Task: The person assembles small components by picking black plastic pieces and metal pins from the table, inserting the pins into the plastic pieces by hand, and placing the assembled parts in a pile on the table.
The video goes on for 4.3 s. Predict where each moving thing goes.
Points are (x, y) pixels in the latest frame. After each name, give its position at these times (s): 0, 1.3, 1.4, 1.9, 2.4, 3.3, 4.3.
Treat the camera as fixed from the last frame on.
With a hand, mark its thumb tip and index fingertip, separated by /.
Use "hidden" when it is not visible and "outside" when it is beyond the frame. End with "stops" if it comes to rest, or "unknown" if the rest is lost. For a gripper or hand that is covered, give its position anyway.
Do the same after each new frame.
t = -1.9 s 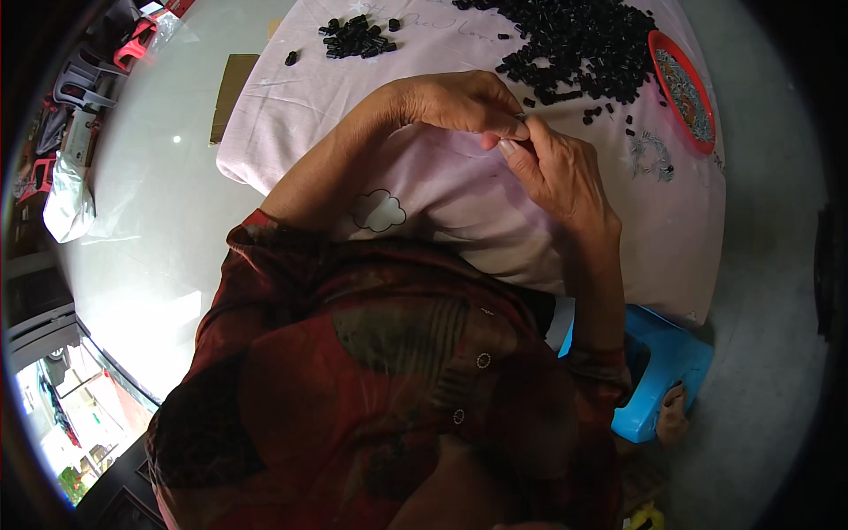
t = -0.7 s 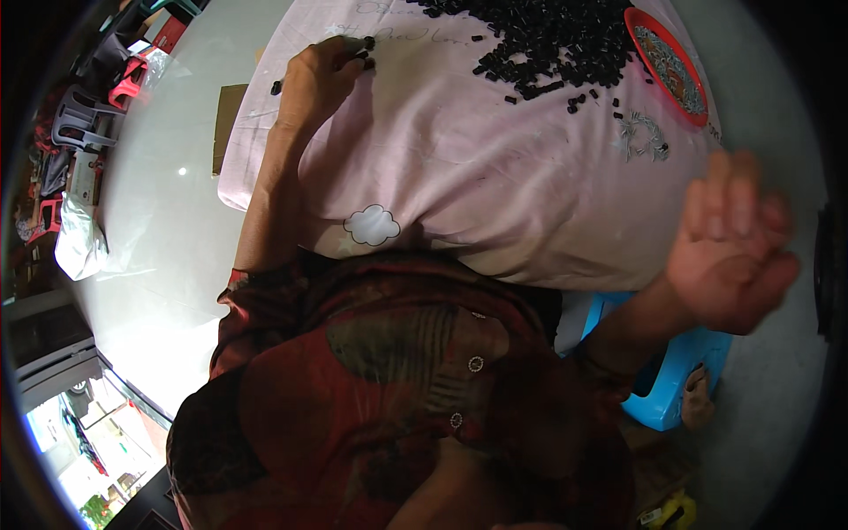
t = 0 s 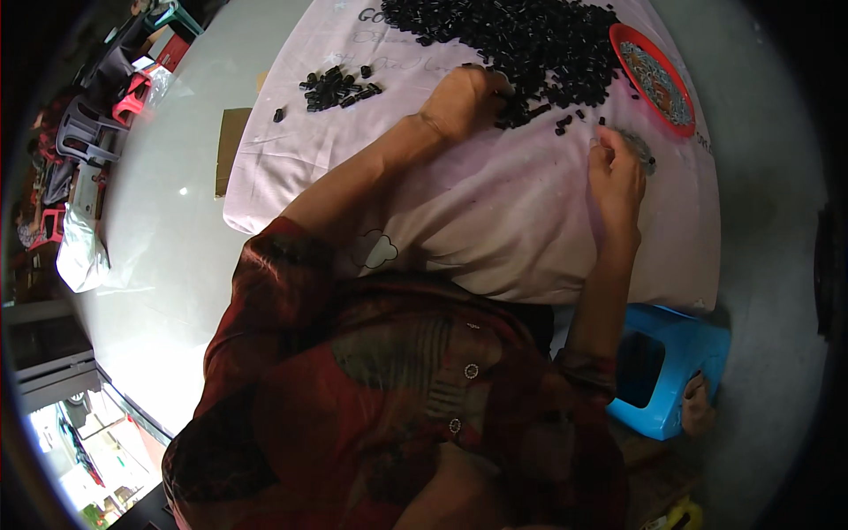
small black plastic piece: hidden (507, 77) (505, 77) (506, 80) (491, 64) (493, 66) (517, 93)
thin metal pin: hidden (573, 110) (570, 112) (556, 121) (555, 118) (562, 125) (529, 98)
left hand: (502, 107)/(506, 92) (494, 70)/(499, 78) (494, 72)/(499, 80) (497, 74)/(498, 80) (481, 59)/(487, 65) (481, 60)/(487, 60) (504, 89)/(511, 87)
right hand: (599, 144)/(604, 133) (577, 114)/(576, 106) (563, 113)/(562, 106) (560, 127)/(561, 122) (558, 125)/(558, 117) (566, 132)/(567, 123) (534, 102)/(544, 85)

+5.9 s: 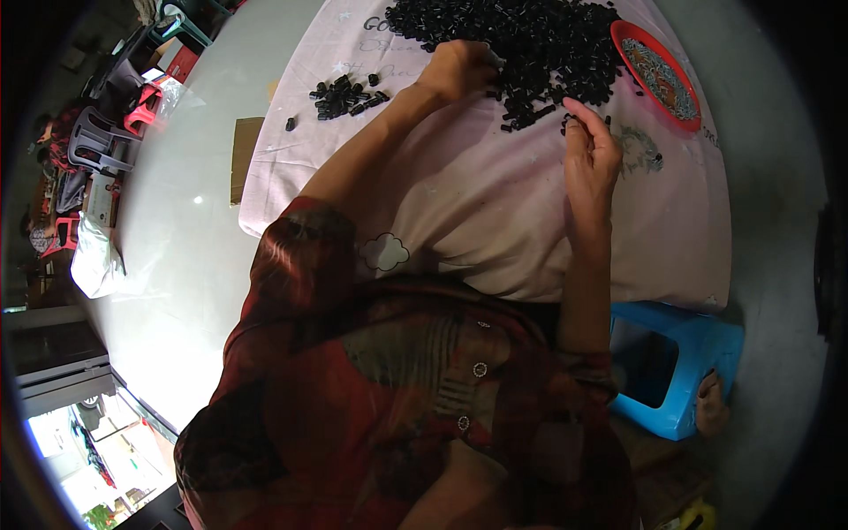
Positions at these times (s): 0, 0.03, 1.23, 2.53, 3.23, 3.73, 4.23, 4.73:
left hand: (491, 71)/(496, 65) (491, 70)/(496, 65) (469, 68)/(472, 64) (491, 103)/(496, 90) (498, 101)/(495, 91) (496, 78)/(501, 81) (503, 84)/(508, 96) (499, 89)/(506, 96)
right hand: (572, 122)/(567, 107) (571, 122)/(566, 107) (574, 114)/(575, 99) (572, 115)/(573, 104) (568, 116)/(568, 106) (564, 118)/(566, 108) (554, 115)/(557, 104) (549, 115)/(552, 105)

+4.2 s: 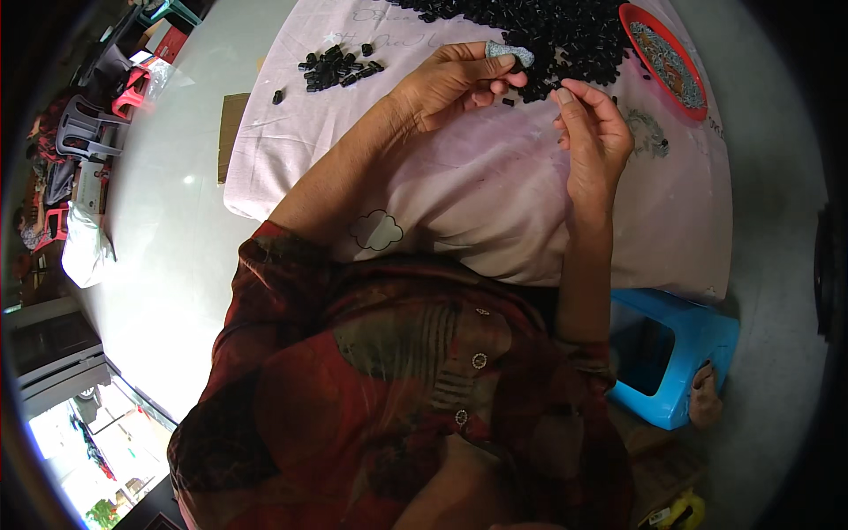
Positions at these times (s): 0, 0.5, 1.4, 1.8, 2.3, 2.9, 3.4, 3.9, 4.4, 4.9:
small black plastic piece: (518, 66) (515, 69) (515, 92) (518, 89) (514, 95) (514, 105) (522, 117) (498, 139) hidden hidden
thin metal pin: (556, 87) (551, 86) (520, 94) (526, 93) (518, 103) hidden hidden hidden hidden hidden
left hand: (509, 58)/(514, 70) (505, 62)/(511, 70) (515, 81)/(515, 78) (508, 82)/(511, 85) (504, 87)/(520, 75) (506, 93)/(514, 88) (519, 121)/(512, 130) (496, 141)/(478, 152) (491, 109)/(489, 123) (374, 41)/(373, 31)
right hand: (562, 93)/(565, 82) (557, 93)/(560, 82) (526, 98)/(528, 90) (528, 100)/(530, 93) (520, 110)/(522, 101) (507, 111)/(514, 89) (517, 124)/(529, 101) (490, 146)/(500, 139) (497, 135)/(512, 119) (632, 123)/(637, 117)

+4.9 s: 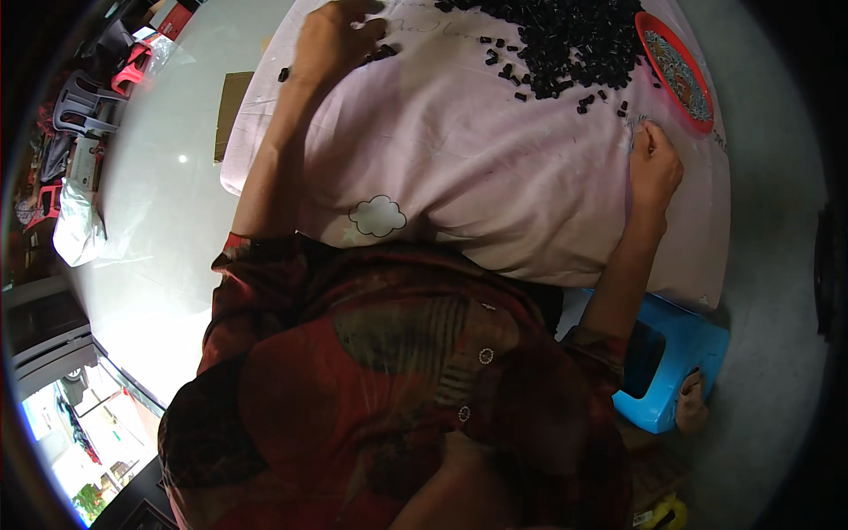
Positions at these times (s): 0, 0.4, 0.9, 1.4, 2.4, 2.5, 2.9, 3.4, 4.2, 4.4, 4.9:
small black plastic piece: hidden hidden (519, 62) (531, 75) (542, 98) hidden hidden hidden hidden hidden hidden
small black plastic piece: hidden hidden hidden hidden hidden hidden hidden hidden (538, 37) (544, 59) (551, 90)
thin metal pin: hidden hidden hidden (535, 80) hidden hidden hidden hidden (579, 88) (583, 86) (563, 91)
left hand: (387, 24)/(386, 14) (506, 77)/(507, 67) (511, 54)/(516, 60) (523, 61)/(522, 76) (530, 83)/(523, 89) (506, 54)/(501, 59) (514, 52)/(520, 45) (491, 57)/(499, 47) (530, 33)/(539, 27) (529, 56)/(544, 45) (534, 83)/(542, 61)
right hand: (639, 128)/(644, 122) (651, 131)/(651, 119) (585, 99)/(593, 82) (541, 85)/(542, 74) (548, 107)/(545, 84) (569, 108)/(565, 87) (602, 101)/(604, 92) (597, 102)/(601, 98) (583, 97)/(586, 90) (587, 94)/(587, 85) (566, 98)/(571, 89)

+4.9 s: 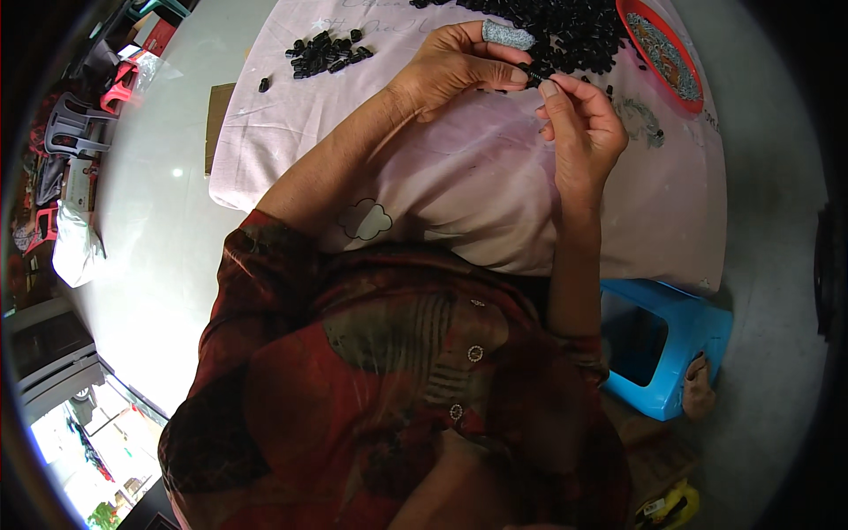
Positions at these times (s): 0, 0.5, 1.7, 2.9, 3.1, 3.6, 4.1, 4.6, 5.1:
small black plastic piece: (533, 79) (534, 76) (529, 87) (490, 123) (491, 117) hidden hidden hidden hidden
left hand: (515, 73)/(521, 50) (517, 63)/(525, 48) (519, 70)/(518, 92) (492, 118)/(484, 129) (485, 107)/(481, 119) (333, 26)/(329, 31) (525, 88)/(522, 51) (498, 26)/(488, 23) (498, 30)/(499, 25)
right hand: (549, 86)/(554, 76) (548, 85)/(549, 76) (518, 98)/(532, 78) (476, 129)/(495, 128) (481, 125)/(500, 118) (634, 112)/(637, 108) (639, 98)/(643, 99) (645, 106)/(648, 98) (649, 115)/(650, 107)

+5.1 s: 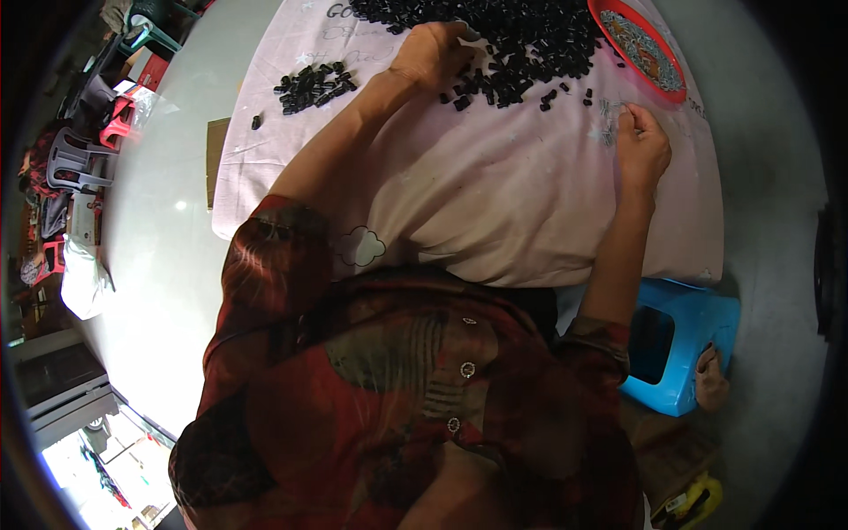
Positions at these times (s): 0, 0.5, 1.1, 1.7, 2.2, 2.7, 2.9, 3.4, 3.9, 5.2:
small black plastic piece: hidden hidden hidden (459, 70) (478, 83) (481, 82) (487, 83) (500, 87) (495, 91) hidden
thin metal pin: hidden hidden hidden hidden (620, 107) (628, 107) (603, 94) (508, 84) (499, 86) hidden
left hand: (471, 48)/(472, 43) (471, 58)/(466, 51) (454, 46)/(441, 54) (451, 59)/(461, 72) (467, 75)/(473, 85) (471, 82)/(483, 78) (474, 83)/(484, 76) (484, 83)/(493, 87) (484, 86)/(492, 92) (470, 49)/(465, 29)
right hand: (629, 112)/(629, 104) (594, 100)/(601, 87) (608, 114)/(615, 110) (624, 117)/(628, 112) (628, 110)/(627, 100) (627, 110)/(631, 104) (605, 100)/(606, 91) (519, 84)/(516, 78) (504, 88)/(501, 83) (571, 85)/(573, 86)

